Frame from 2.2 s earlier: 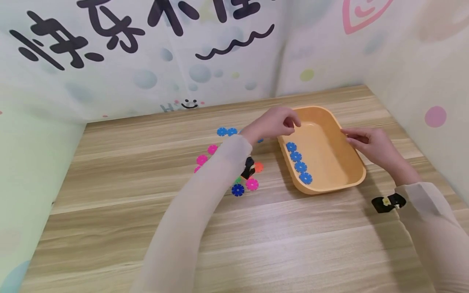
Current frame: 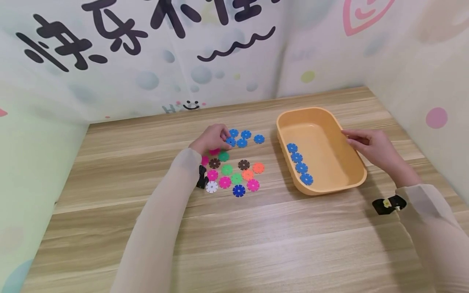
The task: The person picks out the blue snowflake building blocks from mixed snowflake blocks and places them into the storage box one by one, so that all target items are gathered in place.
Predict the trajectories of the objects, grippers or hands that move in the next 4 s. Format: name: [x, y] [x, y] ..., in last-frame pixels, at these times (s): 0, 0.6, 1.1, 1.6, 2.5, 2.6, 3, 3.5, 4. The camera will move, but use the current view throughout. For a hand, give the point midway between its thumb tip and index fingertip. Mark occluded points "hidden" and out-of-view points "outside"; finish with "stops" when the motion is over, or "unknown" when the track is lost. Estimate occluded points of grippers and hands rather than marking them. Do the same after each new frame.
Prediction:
blue snowflake block: [231, 142] [234, 143] [242, 140] [270, 135] [290, 131] [291, 132] [292, 133] [290, 137] [291, 138]
left hand: [230, 142] [232, 140] [242, 133] [270, 130] [291, 127] [292, 128] [293, 128] [293, 131] [293, 133]

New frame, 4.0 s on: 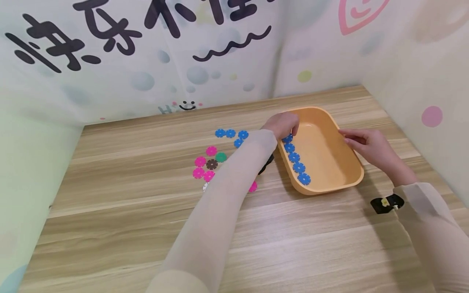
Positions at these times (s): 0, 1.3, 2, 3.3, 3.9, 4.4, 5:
left hand: [290, 133] [292, 129] [263, 130] [256, 139] [256, 141] [259, 139] [265, 134]

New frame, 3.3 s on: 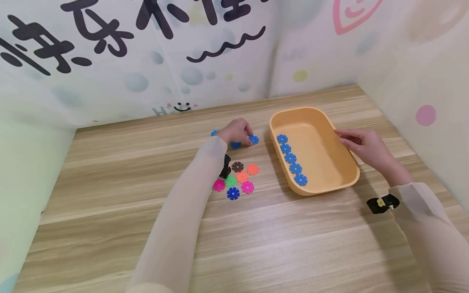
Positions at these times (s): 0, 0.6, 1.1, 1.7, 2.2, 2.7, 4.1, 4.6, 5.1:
blue snowflake block: [253, 140] [253, 140] [255, 139] [258, 141] [270, 135] [295, 146] [313, 172] [314, 176] [314, 177]
left hand: [251, 140] [252, 142] [255, 140] [261, 135] [275, 132] [296, 141] [312, 167] [314, 171] [314, 167]

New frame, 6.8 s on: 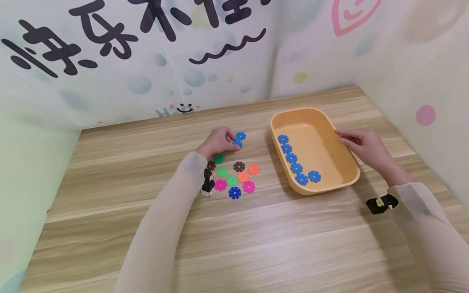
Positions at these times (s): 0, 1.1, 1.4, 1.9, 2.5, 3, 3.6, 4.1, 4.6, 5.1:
blue snowflake block: [238, 144] [239, 143] [240, 143] [248, 140] [278, 143] [302, 149] [311, 160] [310, 163] stops
left hand: [237, 144] [240, 143] [238, 140] [247, 136] [277, 139] [300, 146] [309, 155] stops

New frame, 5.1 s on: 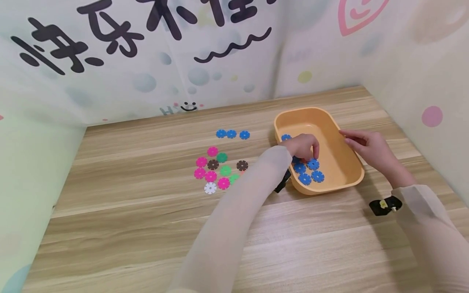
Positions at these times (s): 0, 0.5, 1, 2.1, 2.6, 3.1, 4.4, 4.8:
left hand: [312, 159] [315, 150] [299, 134] [219, 132] stops

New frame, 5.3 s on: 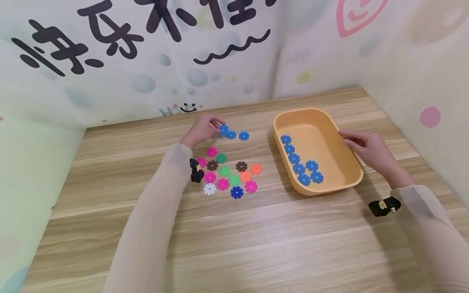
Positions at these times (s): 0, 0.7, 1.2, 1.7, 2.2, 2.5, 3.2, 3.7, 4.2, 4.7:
blue snowflake block: [224, 129] [251, 127] [282, 138] [307, 151] [309, 150] [308, 151] [307, 153] stops
left hand: [222, 128] [250, 126] [281, 135] [306, 147] [309, 147] [306, 146] [305, 149] [306, 151] [307, 150] [307, 137]

